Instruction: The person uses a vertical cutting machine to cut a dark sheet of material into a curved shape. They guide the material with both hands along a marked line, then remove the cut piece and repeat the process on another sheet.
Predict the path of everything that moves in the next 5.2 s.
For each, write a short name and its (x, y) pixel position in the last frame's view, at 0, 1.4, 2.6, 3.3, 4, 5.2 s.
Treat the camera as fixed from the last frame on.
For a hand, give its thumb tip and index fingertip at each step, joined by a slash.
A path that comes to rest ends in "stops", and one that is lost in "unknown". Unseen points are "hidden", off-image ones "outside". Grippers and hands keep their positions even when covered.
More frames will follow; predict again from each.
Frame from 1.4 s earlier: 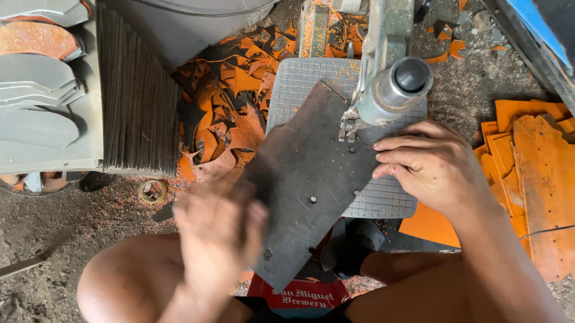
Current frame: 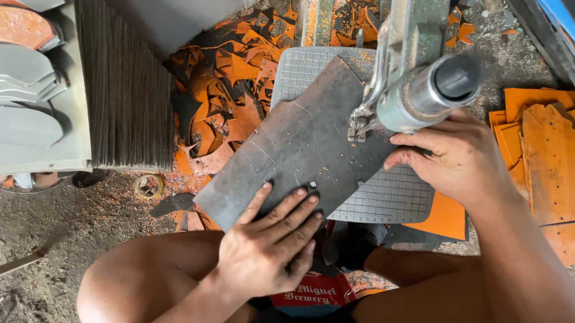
dark rubber sheet with orange underside: (301, 153) (296, 131) (291, 119) (289, 129) (294, 143) (299, 159)
left hand: (306, 241)/(316, 217) (294, 208)/(308, 191) (299, 190)/(309, 169) (319, 205)/(326, 181) (353, 280)/(363, 212) (326, 242)/(337, 194)
right hand: (393, 157)/(394, 139) (382, 140)/(394, 120) (413, 114)/(421, 108) (409, 106)/(420, 101) (404, 122)/(402, 105) (345, 274)/(352, 207)

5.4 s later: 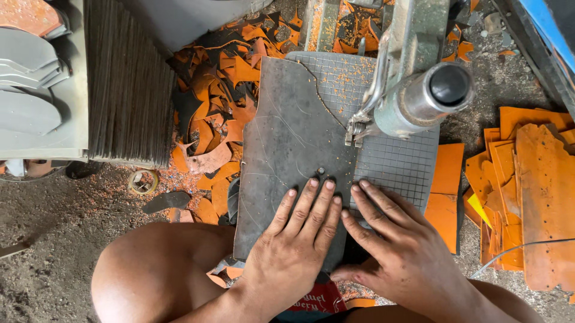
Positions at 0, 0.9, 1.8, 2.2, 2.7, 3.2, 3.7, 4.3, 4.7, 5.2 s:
dark rubber sheet with orange underside: (296, 161) (302, 163) (307, 155) (309, 152) (364, 195) (363, 189) (380, 180) (375, 178) (377, 173) (378, 165)
left hand: (321, 246)/(333, 197) (338, 237)/(347, 193) (364, 238)/(357, 183) (342, 264)/(365, 200) (310, 172)/(272, 114) (335, 217)/(291, 144) (359, 247)/(313, 170) (359, 240)/(318, 160) (361, 231)/(321, 152) (366, 215)/(324, 140)
right hand: (336, 279)/(347, 211) (345, 276)/(356, 207) (368, 257)/(370, 194) (379, 250)/(378, 193) (373, 274)/(387, 194) (359, 262)/(375, 164) (388, 242)/(390, 168) (378, 234)/(396, 161) (382, 227)/(397, 150) (385, 212)/(404, 144)

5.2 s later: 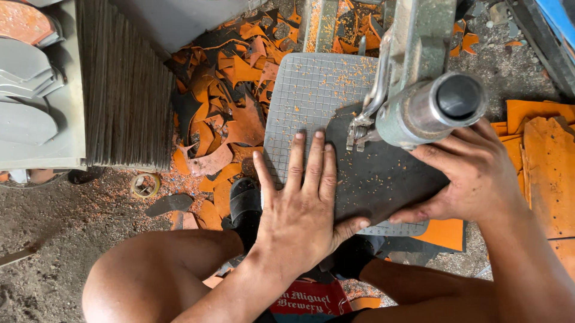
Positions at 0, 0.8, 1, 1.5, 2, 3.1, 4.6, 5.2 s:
dark rubber sheet with orange underside: (382, 169) (383, 150) (385, 146) (377, 128) (374, 107) (358, 104) (346, 83) (334, 73)
left hand: (369, 221)/(325, 144) (378, 198)/(324, 128) (380, 194)/(323, 126) (388, 182)/(320, 126) (394, 170)/(316, 119) (342, 210)/(317, 146) (350, 179)/(320, 117) (328, 177)/(315, 127)
right hand: (389, 216)/(408, 146) (403, 195)/(417, 121) (405, 186)/(425, 118) (409, 167)/(429, 103) (407, 150)/(439, 98) (376, 175)/(393, 145) (398, 131)/(396, 118) (394, 123)/(394, 103)

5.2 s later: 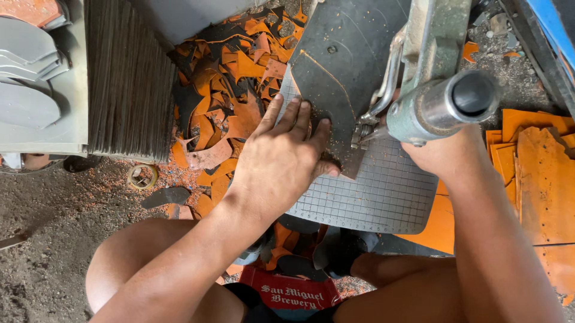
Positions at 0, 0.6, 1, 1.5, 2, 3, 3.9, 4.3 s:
dark rubber sheet with orange underside: (341, 72) (337, 67) (332, 63) (315, 57) (302, 56) (271, 55) hidden hidden
left hand: (331, 173)/(320, 124) (341, 166)/(319, 117) (342, 162)/(314, 118) (341, 166)/(323, 121) (351, 165)/(356, 96) (355, 147)/(330, 82) (356, 204)/(303, 124) (347, 205)/(305, 141)
right hand: (396, 123)/(397, 104) (386, 112)/(391, 90) (386, 106)/(396, 72) (386, 95)/(384, 63) (384, 85)/(379, 57) (412, 133)/(418, 114) (411, 160)/(419, 137) (422, 172)/(430, 151)

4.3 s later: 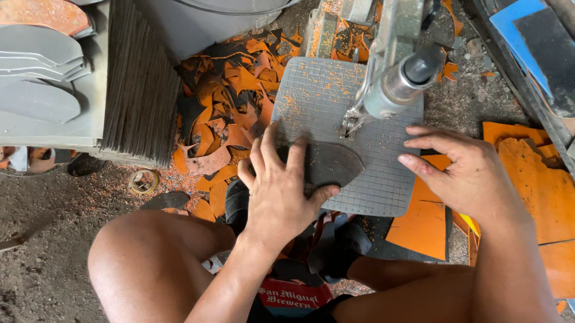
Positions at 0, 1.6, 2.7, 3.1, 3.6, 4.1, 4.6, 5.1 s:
dark rubber sheet with orange underside: hidden (252, 110) (302, 204) (309, 186) (304, 187) (314, 205) (382, 224) (429, 168)
left hand: (338, 190)/(300, 133) (260, 114)/(265, 127) (260, 253)/(263, 252) (269, 221)/(271, 222) (259, 228)/(251, 171) (255, 229)/(259, 176) (296, 208)/(286, 158) (349, 257)/(344, 223)
right hand: (403, 161)/(409, 142) (416, 166)/(426, 143) (388, 200)/(393, 184) (379, 209)/(377, 193) (390, 199)/(379, 193) (368, 228)/(379, 177) (426, 222)/(433, 199) (444, 199)/(462, 187)

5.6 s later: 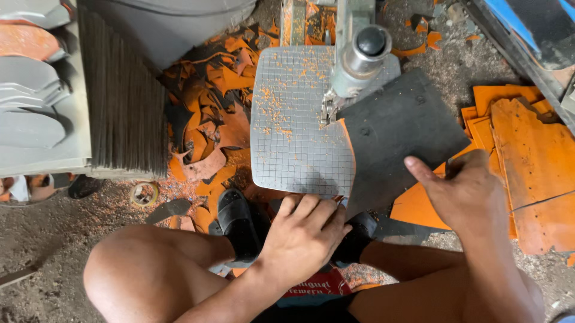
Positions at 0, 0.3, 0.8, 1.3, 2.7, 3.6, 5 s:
dark rubber sheet with orange underside: (400, 136) (405, 145) (390, 126) (360, 116) (344, 87) (359, 85) (386, 109)
left hand: (345, 230)/(340, 213) (330, 216)/(330, 197) (295, 184)/(314, 162) (306, 188)/(318, 163) (317, 167)/(324, 145) (306, 156)/(318, 137) (303, 115)/(294, 101)
right hand: (411, 169)/(455, 171) (392, 204)/(409, 147) (363, 188)/(365, 125) (361, 172)/(357, 107) (364, 148)/(357, 90) (369, 152)/(363, 82) (353, 146)/(376, 99)

